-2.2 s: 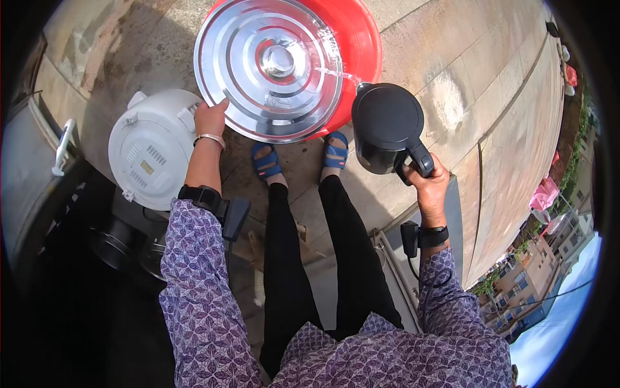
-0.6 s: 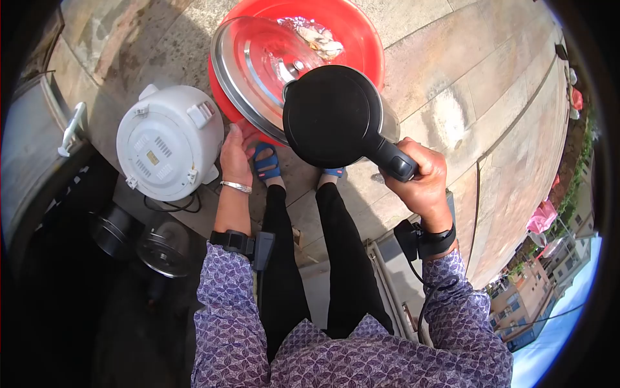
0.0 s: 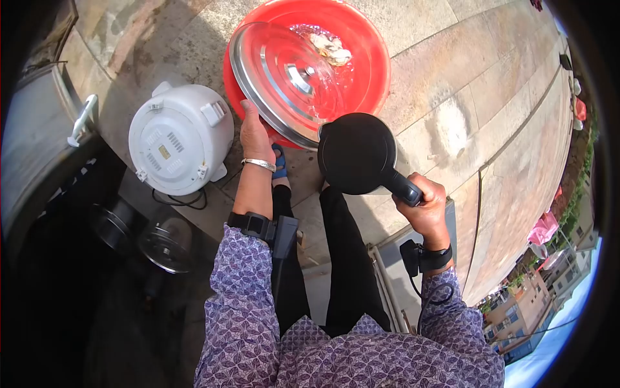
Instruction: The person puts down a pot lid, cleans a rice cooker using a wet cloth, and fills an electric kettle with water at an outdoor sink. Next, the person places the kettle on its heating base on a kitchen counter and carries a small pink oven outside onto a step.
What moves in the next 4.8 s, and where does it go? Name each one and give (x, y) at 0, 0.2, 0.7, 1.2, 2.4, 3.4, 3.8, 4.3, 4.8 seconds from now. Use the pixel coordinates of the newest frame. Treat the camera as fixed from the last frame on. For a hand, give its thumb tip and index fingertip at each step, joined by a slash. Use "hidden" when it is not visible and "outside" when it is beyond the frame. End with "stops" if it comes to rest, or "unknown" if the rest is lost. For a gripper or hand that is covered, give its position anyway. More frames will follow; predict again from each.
round steel pot lid: (285, 84) (288, 74) (288, 74) (313, 89) (384, 125) (553, 108) hidden hidden hidden
black electric kettle: (357, 154) (343, 148) (337, 145) (409, 187) (501, 316) (518, 286) (579, 198) hidden hidden
left hand: (244, 97)/(264, 97) (218, 111)/(242, 105) (222, 117)/(241, 114) (294, 107)/(279, 94) (396, 124)/(386, 80) (564, 99)/(558, 83) unknown
right hand: (399, 196)/(404, 192) (387, 197)/(392, 189) (382, 186)/(392, 186) (422, 228)/(425, 228) (480, 334)/(482, 331) (508, 304)/(508, 307) (575, 220)/(577, 220) unknown

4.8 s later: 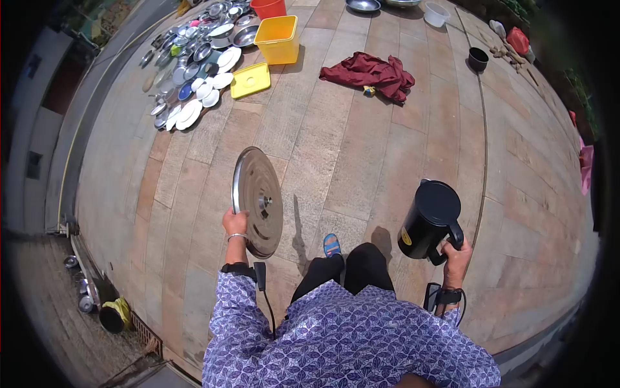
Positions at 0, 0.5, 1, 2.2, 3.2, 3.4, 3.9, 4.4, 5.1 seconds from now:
round steel pot lid: (258, 202) (267, 73) (278, 30) (272, 30) (272, 30) (272, 30) hidden hidden hidden
black electric kettle: (429, 219) (390, 81) (358, 24) (309, 7) (243, 97) (224, 153) (195, 268) (196, 353) outside
left hand: (245, 210)/(243, 205) (247, 76)/(242, 75) (261, 32)/(260, 35) (289, 57)/(291, 60) (253, 143)/(260, 132) (245, 192)/(250, 179) (374, 270)/(381, 263) (349, 327)/(350, 321) (372, 386)/(376, 379)
right hand: (445, 239)/(449, 236) (407, 91)/(409, 88) (368, 24)/(371, 23) (320, 2)/(321, 0) (268, 73)/(265, 73) (240, 124)/(240, 125) (191, 250)/(194, 246) (190, 347)/(192, 343) outside

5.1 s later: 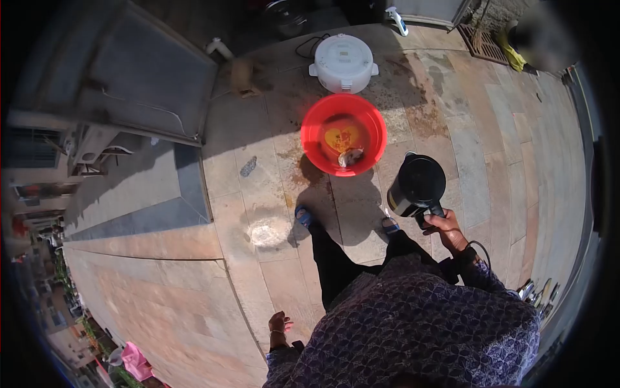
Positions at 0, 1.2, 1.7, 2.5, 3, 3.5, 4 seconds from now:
black electric kettle: (417, 185) (309, 78) (312, 79) (308, 128) (316, 129) (310, 137) (314, 134)
white rice cooker: (343, 64) (343, 64) (343, 64) (330, 74) (345, 68) (350, 66) (355, 70)
left hand: (281, 308)/(282, 309) (271, 49)/(271, 52) (325, 45)/(323, 44) (310, 65)/(314, 72) (313, 60)/(314, 66) (321, 52)/(326, 57) (333, 45)/(337, 48)
right hand: (428, 212)/(427, 215) (292, 88)/(294, 94) (294, 75)/(293, 80) (306, 125)/(297, 126) (321, 131)/(309, 131) (315, 141)/(307, 145) (320, 141)/(308, 143)

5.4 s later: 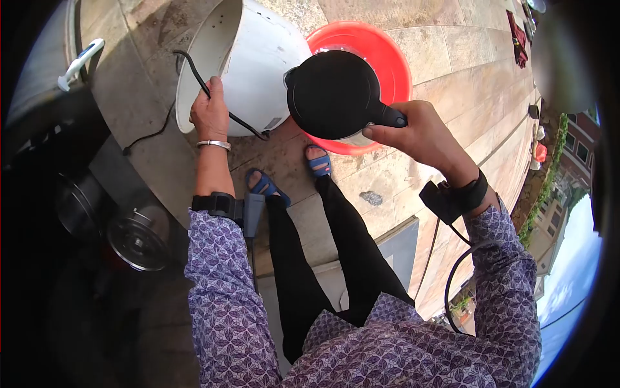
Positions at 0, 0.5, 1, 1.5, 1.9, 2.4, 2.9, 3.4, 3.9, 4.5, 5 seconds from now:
black electric kettle: (334, 96) (331, 78) (309, 47) (309, 52) (324, 88) (379, 134) (373, 140) (274, 148) (264, 147) (316, 135) (349, 137)
white rice cooker: (242, 66) (233, 70) (234, 66) (236, 77) (244, 84) (245, 82) (193, 95) (192, 94) (197, 93) (196, 96) (199, 105)
left hand: (216, 75)/(219, 79) (219, 69)/(221, 73) (210, 58)/(217, 69) (205, 56)/(212, 51) (206, 54)/(209, 49) (231, 94)/(229, 110) (153, 119)/(161, 115) (152, 108)/(163, 101) (158, 99)/(167, 91) (164, 123)/(171, 119) (182, 161)/(185, 155)
right hand: (374, 130)/(384, 128) (362, 104)/(381, 101) (330, 54)/(351, 57) (333, 59)/(356, 54) (359, 116)/(367, 100) (395, 160)/(402, 156) (386, 172)/(393, 166) (291, 179)/(308, 166) (285, 180)/(305, 167) (329, 165)/(344, 160) (362, 165)/(376, 169)

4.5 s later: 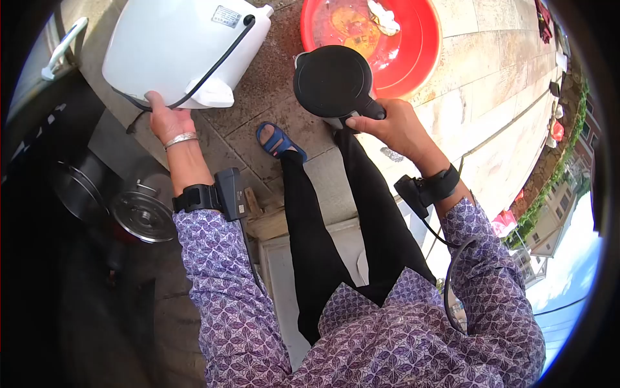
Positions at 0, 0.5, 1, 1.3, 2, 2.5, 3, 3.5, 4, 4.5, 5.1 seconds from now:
black electric kettle: (333, 84) (373, 87) (370, 92) (372, 100) (384, 96) (326, 147) (292, 134) (353, 119) (411, 123) (356, 134) (358, 143)
white rice cooker: (184, 50) (190, 61) (198, 95) (202, 73) (262, 112) (256, 103) (261, 111) (260, 113) (261, 108) (263, 127) (258, 137)
left hand: (148, 88)/(158, 82) (174, 126)/(179, 118) (132, 123)/(125, 138) (135, 44)/(136, 50) (245, 183)/(241, 172) (248, 170)/(244, 163) (275, 180)/(270, 175) (262, 73)/(211, 69) (278, 146)/(239, 130) (279, 187)/(254, 172) (249, 205)/(220, 191)
right hand: (352, 121)/(369, 115) (390, 122)/(405, 127) (388, 131)/(398, 131) (389, 134)/(400, 134) (403, 139)/(416, 141) (365, 198)/(377, 167) (327, 183)/(359, 160) (384, 169)/(404, 159) (433, 167)/(445, 164) (383, 186)/(394, 161) (387, 180)/(396, 158)

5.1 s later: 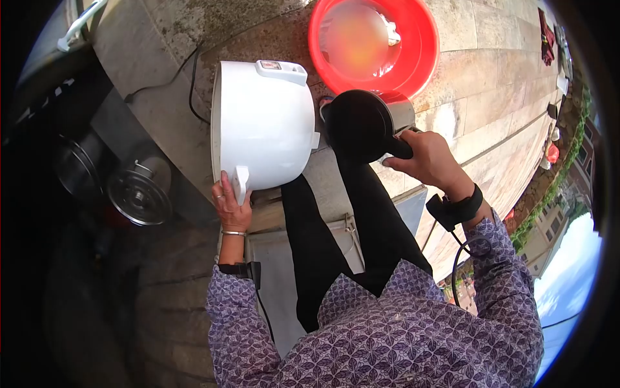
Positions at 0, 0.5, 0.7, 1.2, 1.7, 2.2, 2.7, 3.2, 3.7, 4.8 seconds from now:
black electric kettle: (364, 125) (372, 113) (370, 109) (294, 91) (219, 121) (280, 91) (292, 97) (246, 106) (250, 99) (368, 93)
white rice cooker: (263, 124) (260, 127) (247, 134) (233, 149) (240, 159) (242, 151) (243, 151) (242, 152) (242, 149) (263, 122)
left hand: (248, 189)/(222, 169) (243, 188)/(209, 166) (232, 198)/(202, 182) (216, 211)/(195, 199) (223, 214)/(202, 204) (223, 215)/(202, 205) (225, 216)/(203, 206) (223, 216)/(203, 205) (224, 212)/(203, 201) (240, 179)/(215, 164)
right hand: (391, 161)/(399, 141) (397, 148)/(411, 140) (395, 142)/(410, 135) (334, 109)/(337, 95) (261, 122)/(258, 115) (314, 100)/(312, 89) (323, 107)/(322, 101) (282, 102)/(276, 99) (299, 98)/(296, 81) (401, 117)/(406, 110)

